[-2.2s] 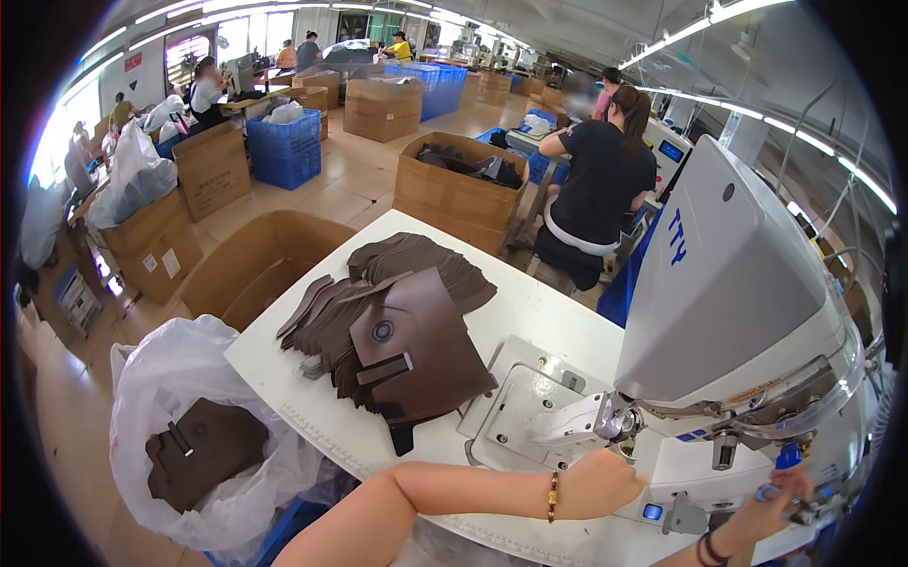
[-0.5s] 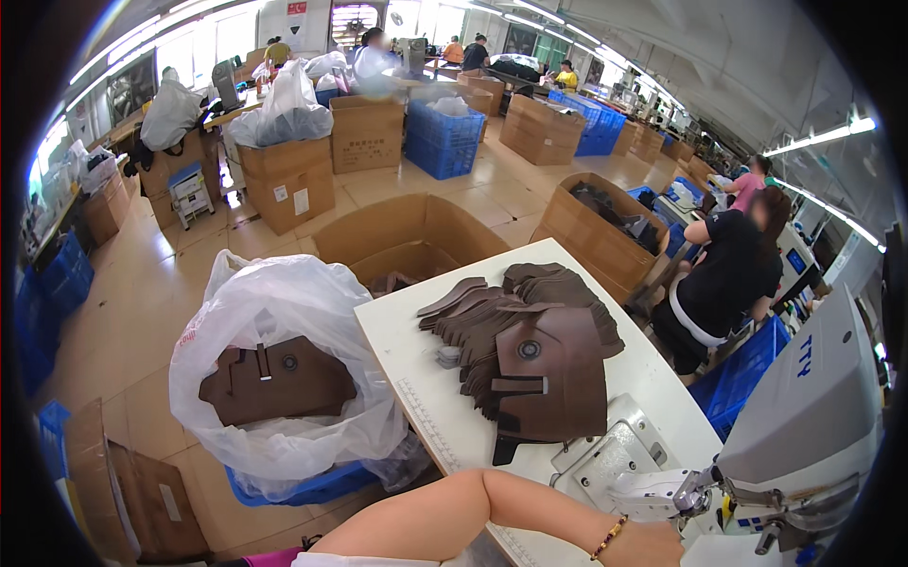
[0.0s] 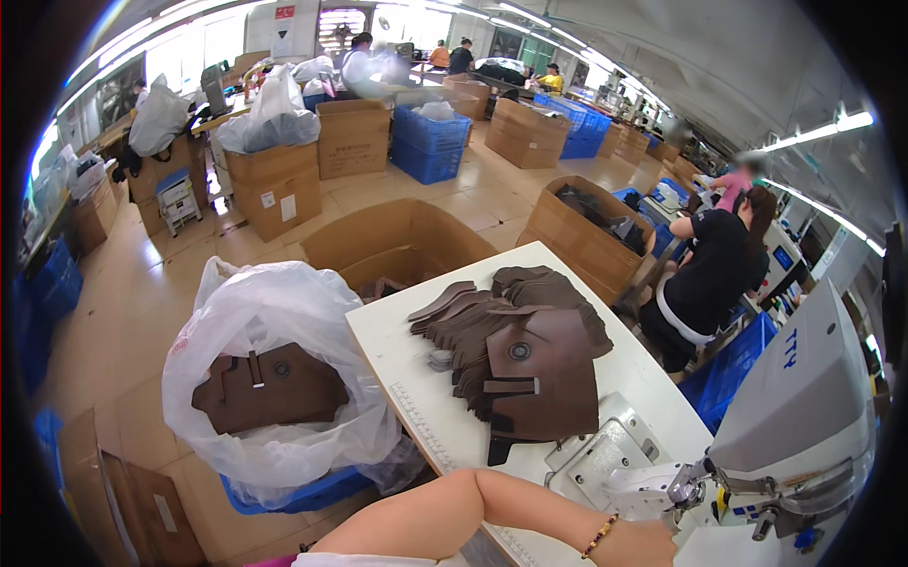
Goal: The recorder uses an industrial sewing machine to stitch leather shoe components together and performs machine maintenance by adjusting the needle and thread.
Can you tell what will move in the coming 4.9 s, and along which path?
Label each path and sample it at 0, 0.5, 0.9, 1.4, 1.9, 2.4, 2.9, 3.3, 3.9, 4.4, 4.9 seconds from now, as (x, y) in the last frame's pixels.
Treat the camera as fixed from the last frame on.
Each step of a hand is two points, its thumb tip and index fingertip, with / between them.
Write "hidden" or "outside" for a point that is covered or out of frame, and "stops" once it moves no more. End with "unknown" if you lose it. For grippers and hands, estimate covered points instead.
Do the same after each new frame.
metal thread snips: hidden hidden hidden outside outside outside (726, 566) outside outside (665, 525) (682, 518)
thread bobbin: hidden hidden hidden hidden (642, 530) (661, 519) (656, 540) (655, 552) (658, 547) hidden hidden
left hand: outside outside outside outside (647, 549)/(676, 536) (670, 524)/(686, 505) (667, 536)/(675, 536) (653, 559)/(667, 557) (653, 557)/(678, 541) (632, 564)/(629, 561) (643, 555)/(643, 552)

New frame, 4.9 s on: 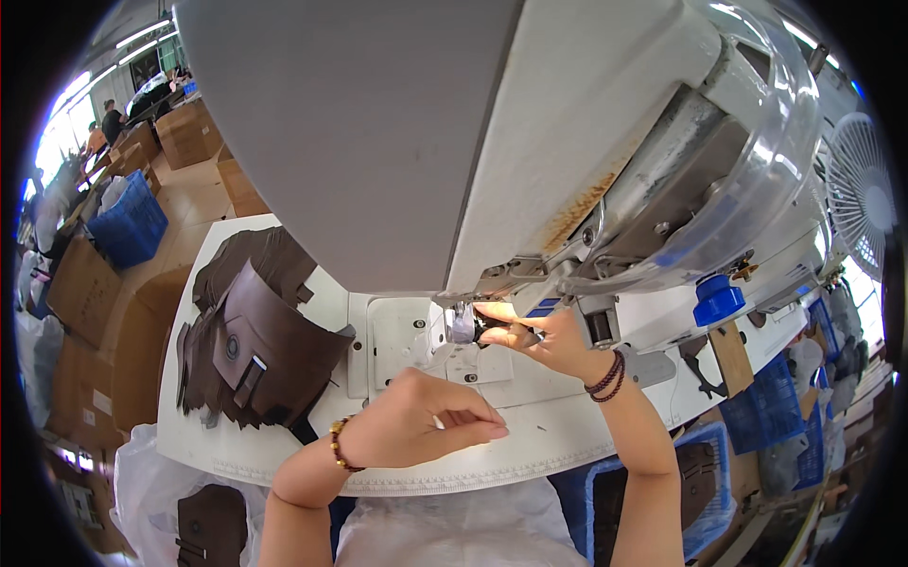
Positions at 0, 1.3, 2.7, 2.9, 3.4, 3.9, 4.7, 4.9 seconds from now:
metal thread snips: (521, 335) (491, 383) (519, 361) (509, 364) (466, 397) (475, 388) (461, 452) (595, 473)
brown leather piece with round emblem: (275, 347) (275, 347) (275, 347) (275, 347) (275, 347) (275, 347) (351, 432) (481, 481)
shiny metal bobbin cover: (517, 328) (517, 328) (493, 325) stops
left hand: (494, 430)/(495, 423) (453, 511)/(471, 507) (458, 362)/(432, 379) (456, 369)/(431, 385) (435, 437)/(414, 446) (229, 322)/(214, 307) (265, 490)/(265, 466) (335, 473)/(340, 467)
right hand: (494, 346)/(485, 317) (468, 402)/(508, 384) (491, 362)/(502, 326) (471, 377)/(490, 338) (450, 406)/(444, 390) (447, 400)/(443, 388) (421, 457)/(424, 446) (535, 476)/(550, 455)

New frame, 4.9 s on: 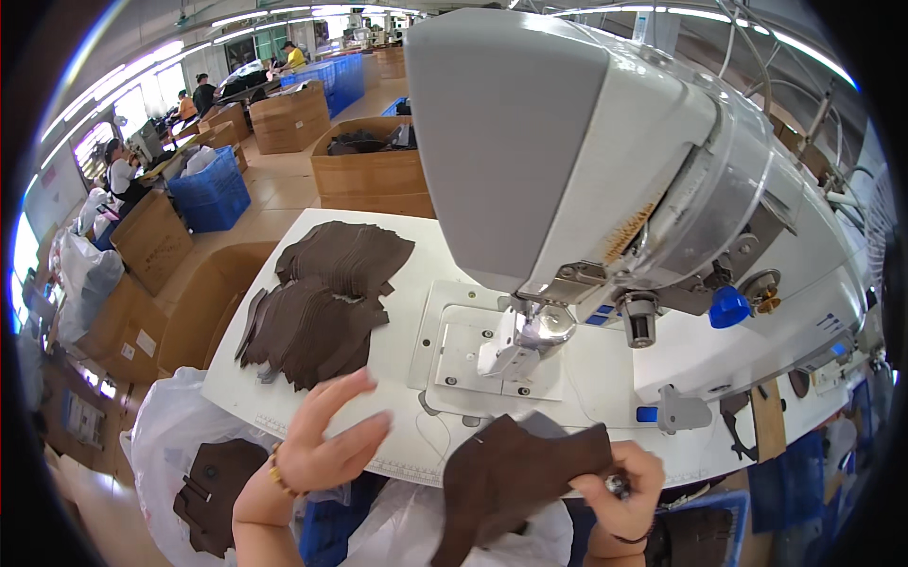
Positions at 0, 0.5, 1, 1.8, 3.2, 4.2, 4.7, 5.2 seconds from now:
metal thread snips: (617, 485) (637, 362) (607, 378) (555, 403) hidden hidden hidden hidden
brown leather piece with round emblem: (514, 475) (571, 404) (583, 387) (553, 395) (558, 373) (567, 387) (566, 388) (575, 393)
left hand: (385, 437)/(396, 426) (506, 395)/(538, 380) (510, 375)/(533, 356) (506, 373)/(525, 353) (515, 371)/(533, 355) (519, 362)/(532, 347) (514, 355)/(530, 338) (509, 360)/(529, 345)
right hand: (564, 477)/(581, 461) (594, 368)/(606, 354) (621, 349)/(614, 322) (534, 462)/(552, 369) (578, 440)/(587, 387) (569, 434)/(588, 382) (562, 435)/(582, 374) (584, 373)/(595, 360)

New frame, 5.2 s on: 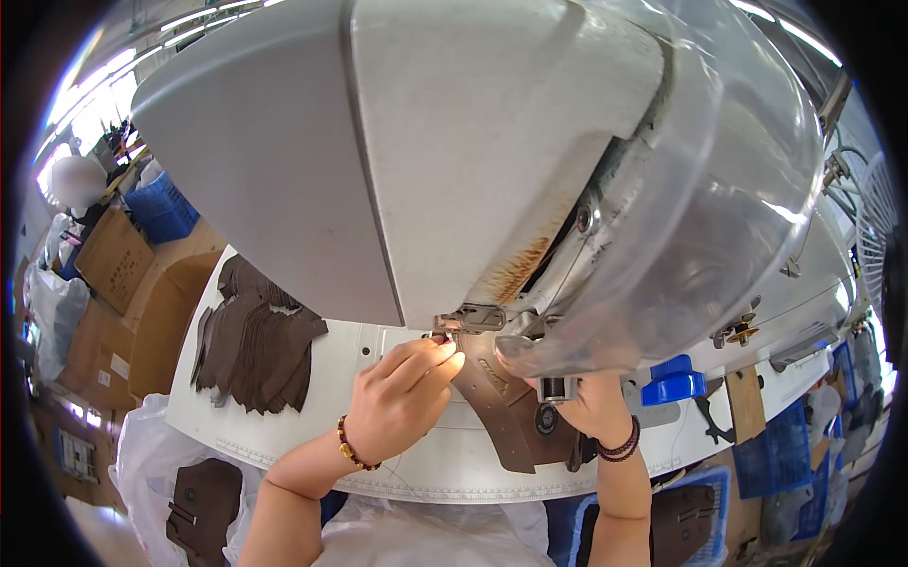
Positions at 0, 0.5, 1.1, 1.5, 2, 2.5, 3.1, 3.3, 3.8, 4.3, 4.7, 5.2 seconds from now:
brown leather piece with round emblem: (516, 408) (516, 417) (514, 425) (517, 424) (514, 417) (507, 414) (507, 414) (507, 417) (491, 429) (509, 426) (524, 420) (529, 416)
left hand: (439, 378)/(457, 362) (432, 363)/(454, 350) (423, 359)/(441, 349) (438, 362)/(454, 356) (446, 365)/(463, 354) (367, 442)/(362, 423) (389, 466)/(395, 447) (417, 404)/(433, 391) (430, 402)/(454, 382) (436, 395)/(457, 381) (457, 388)/(467, 381) (457, 388)/(472, 379)
right hand: (524, 387)/(537, 370) (524, 378)/(526, 360) (516, 360)/(496, 347) (506, 337)/(488, 324) (492, 333)/(474, 324) (580, 376)/(591, 358) (626, 428)/(635, 422) (576, 447)/(590, 434) (497, 479)/(503, 429) (533, 351)/(538, 332) (541, 330)/(536, 320) (539, 313)/(537, 303)

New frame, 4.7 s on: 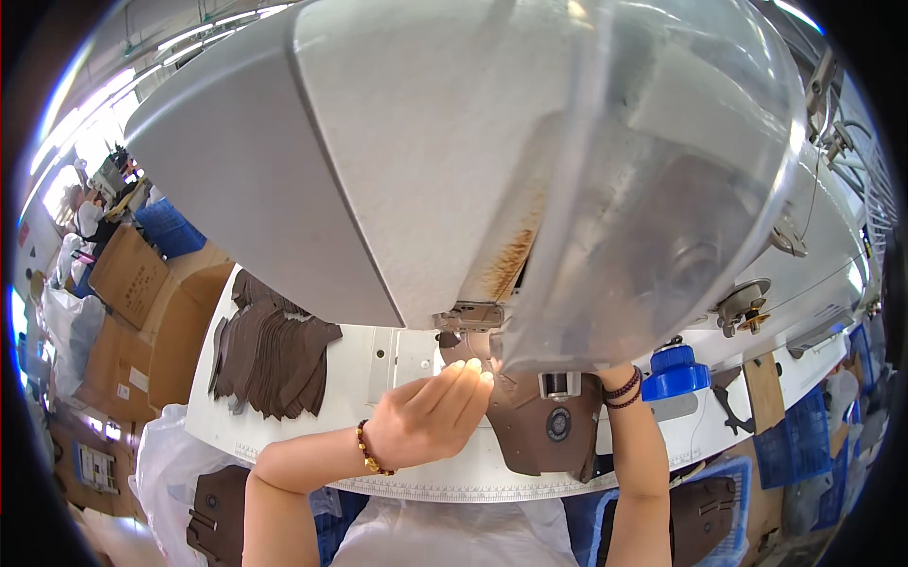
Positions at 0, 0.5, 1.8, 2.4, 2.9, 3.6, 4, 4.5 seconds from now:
brown leather piece with round emblem: (539, 417) (544, 412) (512, 413) (508, 412) (504, 414) (497, 404) stops
left hand: (469, 386)/(478, 379) (469, 387)/(484, 377) (451, 374)/(456, 360) (443, 393)/(462, 378) (449, 390)/(463, 379) (440, 373)/(458, 362) (430, 403)/(451, 392) (435, 397)/(446, 390)
right hand: (552, 325)/(548, 315) (549, 308)/(548, 298) (534, 348)/(552, 334) (542, 354)/(544, 342) (538, 363)/(541, 352) (534, 353)/(548, 355) (537, 359)/(540, 350) (537, 344)/(544, 334)

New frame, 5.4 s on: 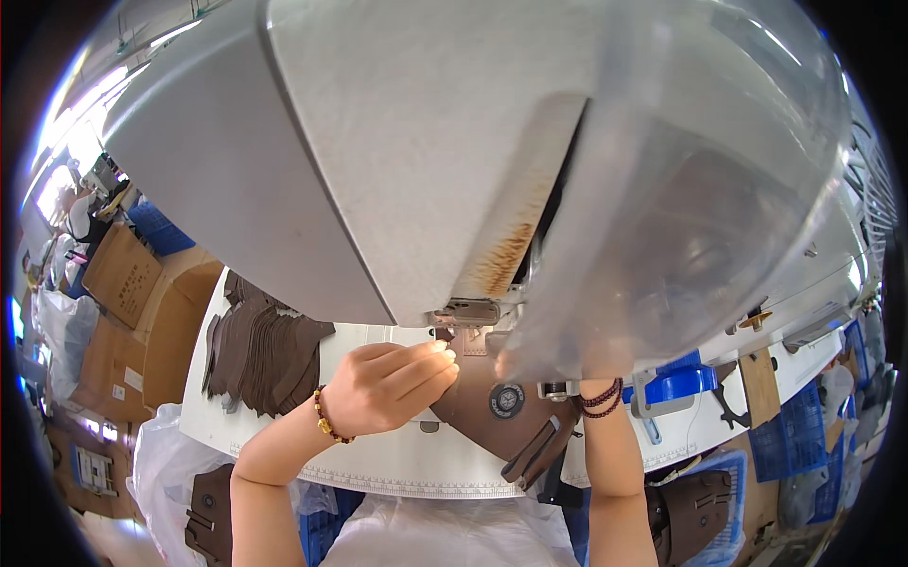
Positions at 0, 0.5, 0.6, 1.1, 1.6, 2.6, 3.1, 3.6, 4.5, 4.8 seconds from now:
brown leather piece with round emblem: (504, 393) (494, 390) (477, 380) (480, 371) (478, 360) (477, 353) (477, 347) (479, 342) (537, 405) (534, 402)
left hand: (432, 376)/(445, 371) (423, 368)/(447, 354) (425, 372)/(446, 356) (429, 379)/(443, 369) (432, 364)/(445, 351) (438, 376)/(447, 372) (434, 368)/(452, 356) (434, 365)/(450, 351) (426, 343)/(442, 334) (429, 346)/(442, 341)
right hand: (524, 337)/(529, 313) (515, 411)/(517, 352) (484, 463)/(494, 387) (491, 438)/(476, 410) (508, 418)/(483, 388) (517, 421)/(490, 387) (534, 406)/(498, 372) (540, 389)/(519, 371) (529, 371)/(534, 366) (528, 377)/(533, 367)

